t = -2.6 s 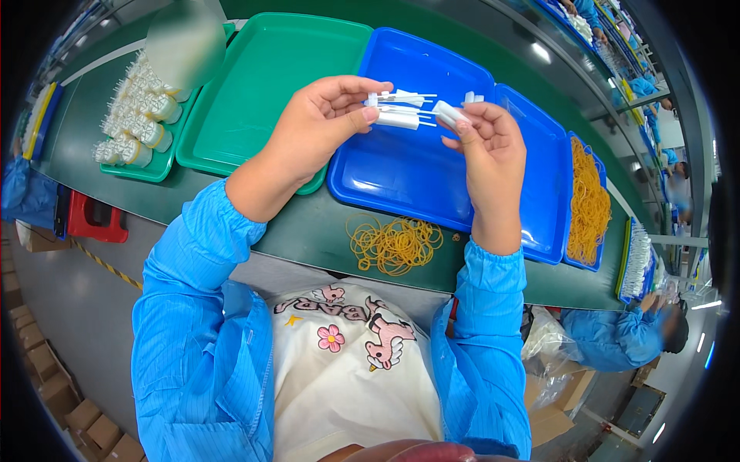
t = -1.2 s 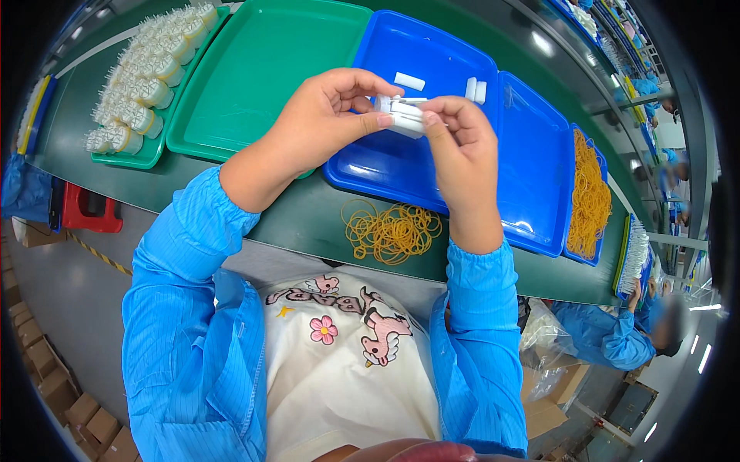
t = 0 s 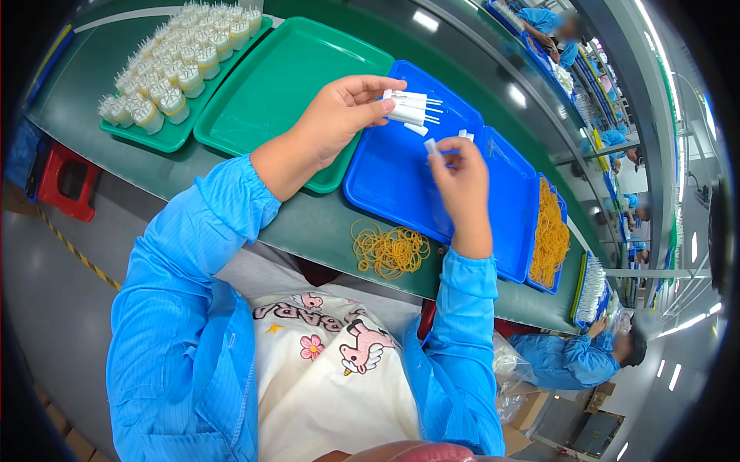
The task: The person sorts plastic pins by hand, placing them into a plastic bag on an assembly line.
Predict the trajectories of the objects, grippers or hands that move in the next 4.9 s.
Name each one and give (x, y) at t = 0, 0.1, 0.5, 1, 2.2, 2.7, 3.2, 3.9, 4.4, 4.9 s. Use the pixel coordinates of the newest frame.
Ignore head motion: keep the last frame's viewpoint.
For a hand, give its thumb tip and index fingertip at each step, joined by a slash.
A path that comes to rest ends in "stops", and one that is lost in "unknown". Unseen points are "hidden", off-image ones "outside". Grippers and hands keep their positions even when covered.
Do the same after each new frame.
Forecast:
white plastic pin assembly: (406, 107) (413, 114) (412, 132) (412, 148) (398, 123) (407, 143) (413, 161) (415, 163) (417, 171) (409, 179)
white plastic sleeve: (432, 148) (453, 152) (449, 150) (427, 160) hidden hidden hidden hidden hidden hidden
white plastic sleeve: (416, 128) (416, 128) (416, 128) (416, 128) (438, 160) (460, 163) (446, 166) (435, 169) (426, 174) hidden
left hand: (394, 103)/(403, 88) (399, 111)/(409, 95) (397, 128)/(407, 111) (395, 152)/(407, 133) (385, 113)/(388, 106) (391, 142)/(399, 125) (395, 157)/(404, 140) (394, 169)/(407, 149) (395, 180)/(408, 159) (386, 180)/(397, 168)
right hand: (433, 155)/(437, 149) (450, 157)/(455, 152) (451, 164)/(458, 152) (429, 172)/(437, 155) (439, 172)/(440, 160) (473, 158)/(457, 165) (457, 162)/(451, 175) (447, 162)/(440, 178) (436, 168)/(429, 171) (441, 170)/(452, 159)

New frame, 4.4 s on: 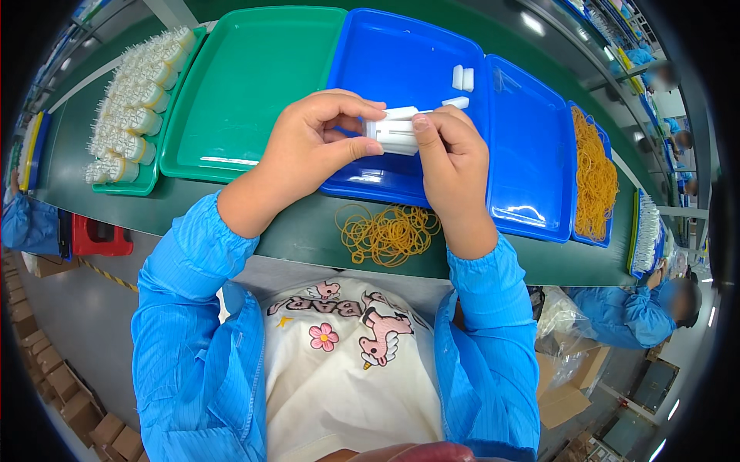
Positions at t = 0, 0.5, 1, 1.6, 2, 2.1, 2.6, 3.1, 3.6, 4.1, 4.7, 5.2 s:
white plastic pin assembly: (395, 131) (393, 141) (383, 149) stops
large bag of white plastic parts: hidden hidden hidden (211, 302) (216, 299) (216, 302) (218, 303) (183, 276) (212, 314) (208, 320) (219, 303) (199, 260)
left hand: (371, 148)/(379, 119) (366, 149)/(374, 132) (344, 161)/(350, 149) (215, 300)/(206, 294) (245, 316)/(225, 312) (260, 319)/(241, 307) (249, 324)/(248, 321) (179, 288)/(181, 288) (241, 327)/(235, 332) (227, 331)/(221, 336) (262, 307)/(261, 306) (170, 221)/(168, 221)
right hand: (416, 120)/(412, 126) (425, 122)/(435, 104) (375, 165)/(375, 127) (468, 122)/(467, 112) (506, 114)/(508, 102) (504, 114)/(505, 102) (505, 116)/(507, 105) (506, 121)/(507, 111) (504, 121)/(504, 114) (503, 123)/(504, 114) (502, 127)/(502, 119) (498, 121)/(497, 114)

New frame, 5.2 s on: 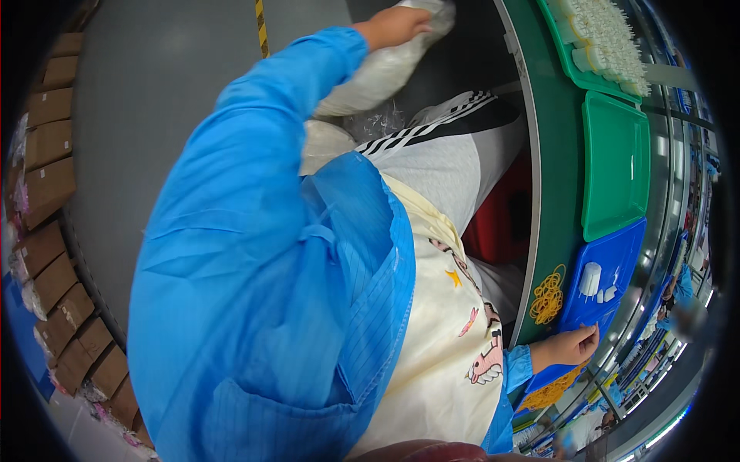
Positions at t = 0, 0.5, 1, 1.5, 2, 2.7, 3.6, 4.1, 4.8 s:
large bag of white plastic parts: (382, 67) hidden hidden hidden hidden hidden (479, 72) stops
clear bag of transparent parts: (377, 120) (377, 120) (377, 120) (377, 120) (377, 120) (377, 120) (377, 120) (377, 120) (381, 93)
right hand: (594, 330)/(595, 326) (590, 330)/(591, 327) (586, 334)/(586, 331) (588, 335)/(587, 331) (585, 335)/(586, 331) (584, 335)/(585, 331) (592, 336)/(594, 330) (585, 337)/(588, 332) (576, 337)/(577, 336)

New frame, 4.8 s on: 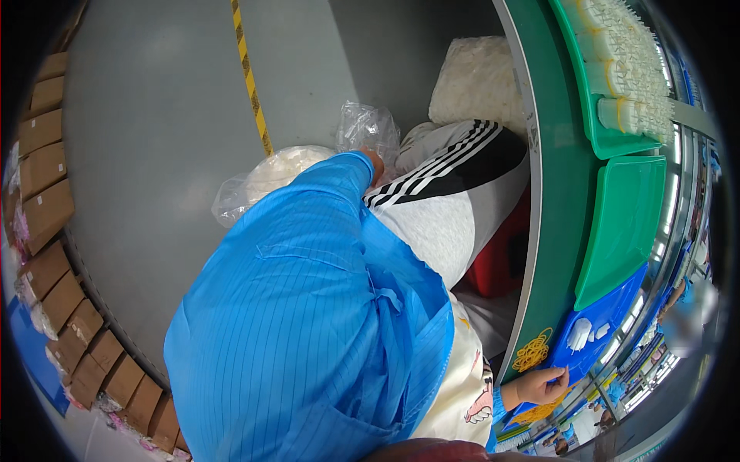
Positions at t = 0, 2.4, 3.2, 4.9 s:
clear bag of transparent parts: (368, 133) (528, 445) (516, 436) (504, 440)
right hand: (563, 375)/(565, 372) (474, 453)/(501, 441) (473, 419)/(479, 430) outside

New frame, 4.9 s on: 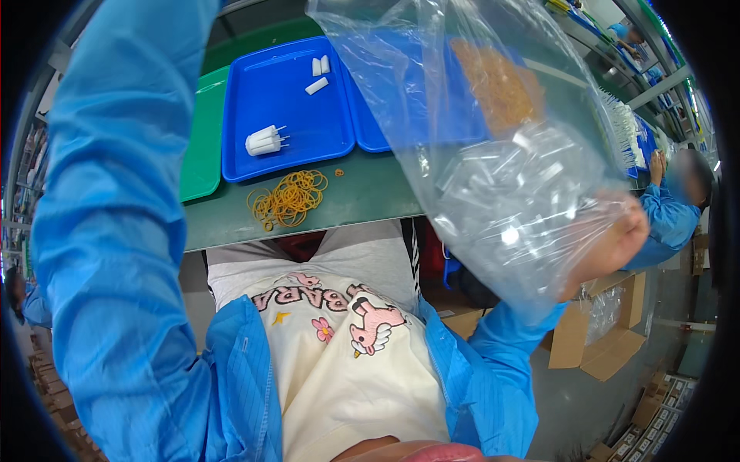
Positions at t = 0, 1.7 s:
clear bag of transparent parts: (497, 173) (462, 50)
left hand: outside (370, 19)/(370, 9)

